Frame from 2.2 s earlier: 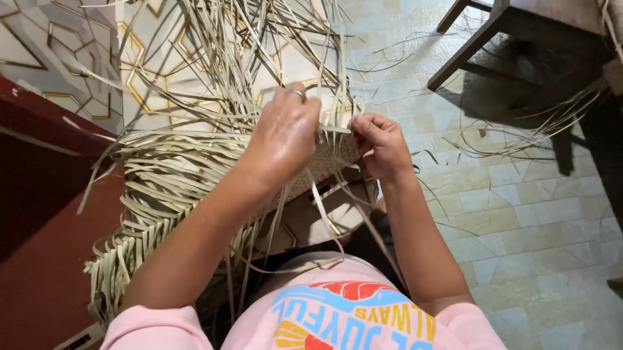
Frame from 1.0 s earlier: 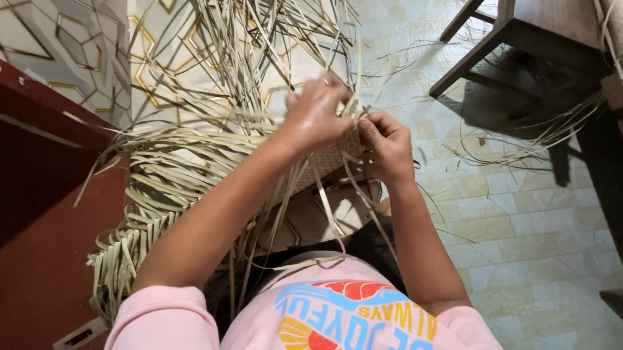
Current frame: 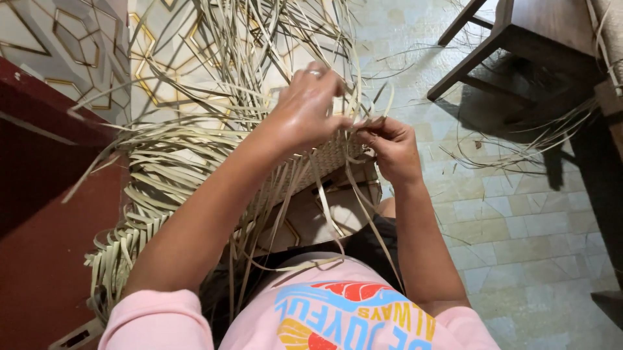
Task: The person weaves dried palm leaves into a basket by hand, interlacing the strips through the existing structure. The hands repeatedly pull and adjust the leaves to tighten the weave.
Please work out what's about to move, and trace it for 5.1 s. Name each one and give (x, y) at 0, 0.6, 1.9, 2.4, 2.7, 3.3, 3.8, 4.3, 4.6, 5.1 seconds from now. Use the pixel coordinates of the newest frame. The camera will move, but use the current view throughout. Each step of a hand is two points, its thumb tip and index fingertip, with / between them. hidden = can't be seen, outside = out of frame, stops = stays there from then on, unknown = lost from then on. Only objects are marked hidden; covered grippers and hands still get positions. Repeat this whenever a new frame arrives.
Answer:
partly woven palm leaf basket: (222, 173) (224, 171) (220, 173) (238, 185) (238, 184) (217, 172) (213, 177) (215, 175) (215, 175) (221, 189)
left hand: (351, 124)/(337, 106) (362, 131)/(353, 133) (346, 126)/(346, 122) (332, 134)/(325, 136) (327, 128)/(332, 132) (328, 119)/(331, 130) (329, 118)/(339, 131) (333, 117)/(343, 125) (343, 130)/(334, 143) (348, 132)/(337, 132)
right hand: (353, 128)/(357, 125) (361, 137)/(361, 134) (354, 123)/(367, 121) (354, 125)/(370, 124) (354, 123)/(368, 122) (350, 122)/(356, 118) (351, 126)/(356, 118) (353, 124)/(357, 121) (353, 125)/(358, 121) (356, 112)/(362, 108)

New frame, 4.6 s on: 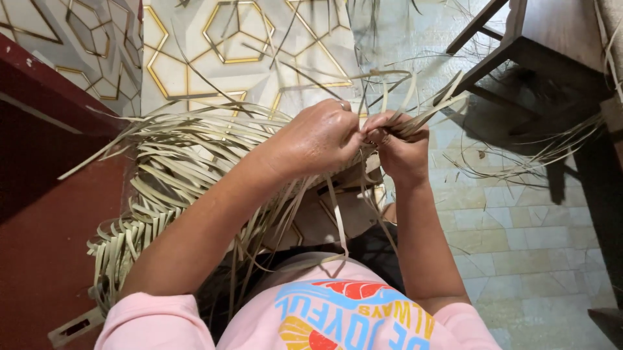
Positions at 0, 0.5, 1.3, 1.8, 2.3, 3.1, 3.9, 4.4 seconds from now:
partly woven palm leaf basket: (226, 173) (230, 187) stops
left hand: (356, 135)/(347, 148) (360, 137)/(349, 136) (335, 133)/(344, 131) (348, 131)/(345, 137) (351, 130)/(350, 138) (355, 132)/(357, 136) (359, 134)/(362, 132) (363, 140)/(362, 144)
right hand: (366, 130)/(370, 127) (369, 118)/(375, 114) (351, 157)/(355, 150) (362, 152)/(360, 151) (384, 128)/(389, 134) (364, 163)/(364, 160) (355, 153)/(360, 153) (356, 155)/(363, 152)

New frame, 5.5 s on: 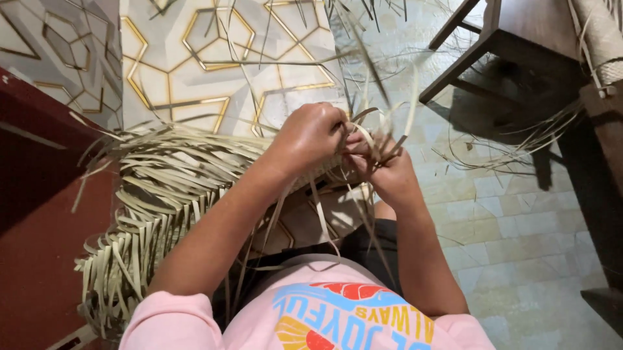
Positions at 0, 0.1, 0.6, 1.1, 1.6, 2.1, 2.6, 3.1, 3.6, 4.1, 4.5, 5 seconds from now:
left hand: (339, 135)/(340, 138) (339, 137)/(341, 142) (342, 132)/(348, 134) (346, 130)/(350, 135) (342, 128)/(344, 138) (346, 130)/(341, 140) (344, 133)/(344, 139) (352, 136)/(352, 141) (349, 135)/(342, 139) (347, 130)/(344, 142) (342, 128)/(348, 140) (337, 125)/(341, 127)
right hand: (343, 161)/(340, 150) (355, 154)/(366, 143) (356, 136)/(368, 122) (361, 132)/(374, 125) (346, 135)/(348, 130) (356, 127)/(363, 127) (347, 146)/(349, 143) (367, 142)/(368, 143) (355, 118)/(365, 115) (363, 145)/(375, 134) (356, 120)/(360, 116) (365, 168)/(355, 160)

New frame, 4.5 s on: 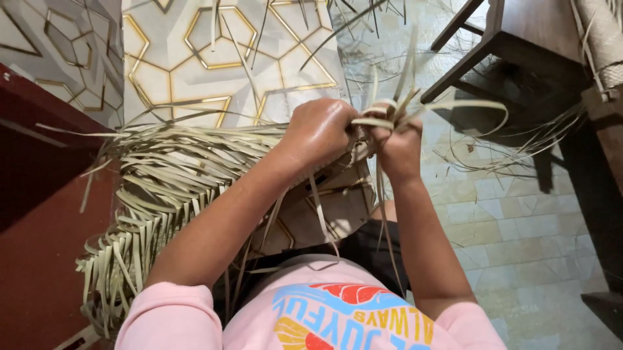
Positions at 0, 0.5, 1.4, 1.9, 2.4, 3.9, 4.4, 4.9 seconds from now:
partly woven palm leaf basket: (218, 189) (221, 185) (231, 189) (230, 192) (237, 189) (241, 186) (233, 182) (228, 187)
left hand: (344, 129)/(350, 141) (339, 126)/(342, 128) (327, 118)/(328, 113) (308, 111)/(307, 126) (305, 104)/(299, 118) (334, 121)/(329, 126) (216, 34)/(227, 39) (322, 160)/(313, 166)
right hand: (358, 121)/(362, 117) (368, 169)/(357, 162) (343, 120)/(335, 120) (339, 122)/(339, 121) (344, 126)/(347, 126) (349, 120)/(346, 119) stops

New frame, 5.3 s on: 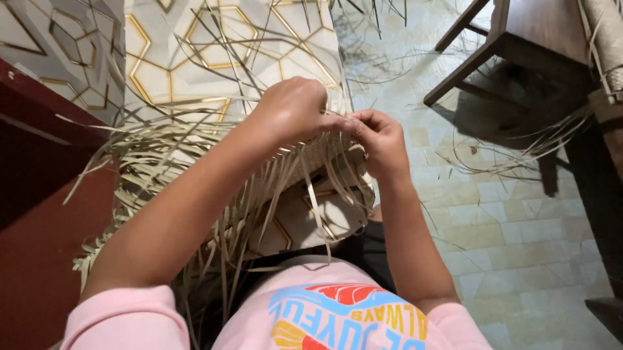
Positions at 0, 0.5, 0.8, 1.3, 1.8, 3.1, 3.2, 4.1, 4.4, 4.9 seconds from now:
partly woven palm leaf basket: (232, 189) (237, 186) (229, 186) (224, 182) (232, 185) (218, 182) (216, 182) (215, 180) (223, 188) (225, 187)
left hand: (340, 124)/(309, 123) (343, 121)/(334, 120) (351, 126)/(335, 123) (351, 116)/(343, 114) unknown
right hand: (345, 118)/(347, 119) (341, 139)/(354, 126) (348, 132)/(351, 128) (405, 98)/(415, 94) (342, 116)/(343, 125) (320, 137)/(336, 121) (320, 131)/(331, 119) (326, 117)/(331, 114) stops

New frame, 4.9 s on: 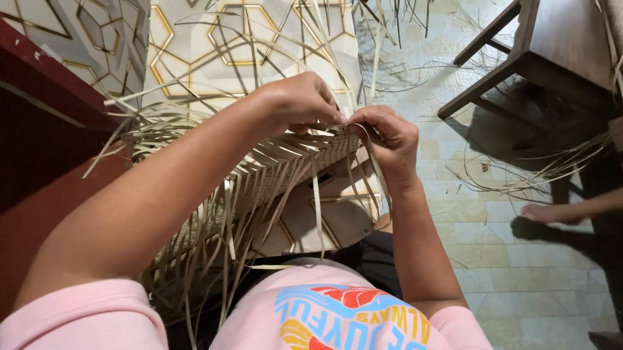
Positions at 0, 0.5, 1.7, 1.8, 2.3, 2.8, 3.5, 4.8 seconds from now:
partly woven palm leaf basket: (239, 185) (230, 183) (225, 179) (224, 176) (221, 176) (225, 179) (224, 182) (227, 174)
left hand: (338, 123)/(333, 126) (336, 120)/(335, 129) (337, 124)/(340, 136) (335, 124)/(336, 136) (336, 118)/(330, 124) (347, 121)/(343, 120) (347, 124)/(339, 128) (348, 127)/(346, 139)
right hand: (345, 124)/(349, 123) (345, 122)/(349, 120) (349, 130)/(346, 130) (353, 120)/(353, 122) (504, 155)/(475, 155) (423, 124)/(423, 121) (392, 106)/(386, 95) (356, 148)/(358, 149)

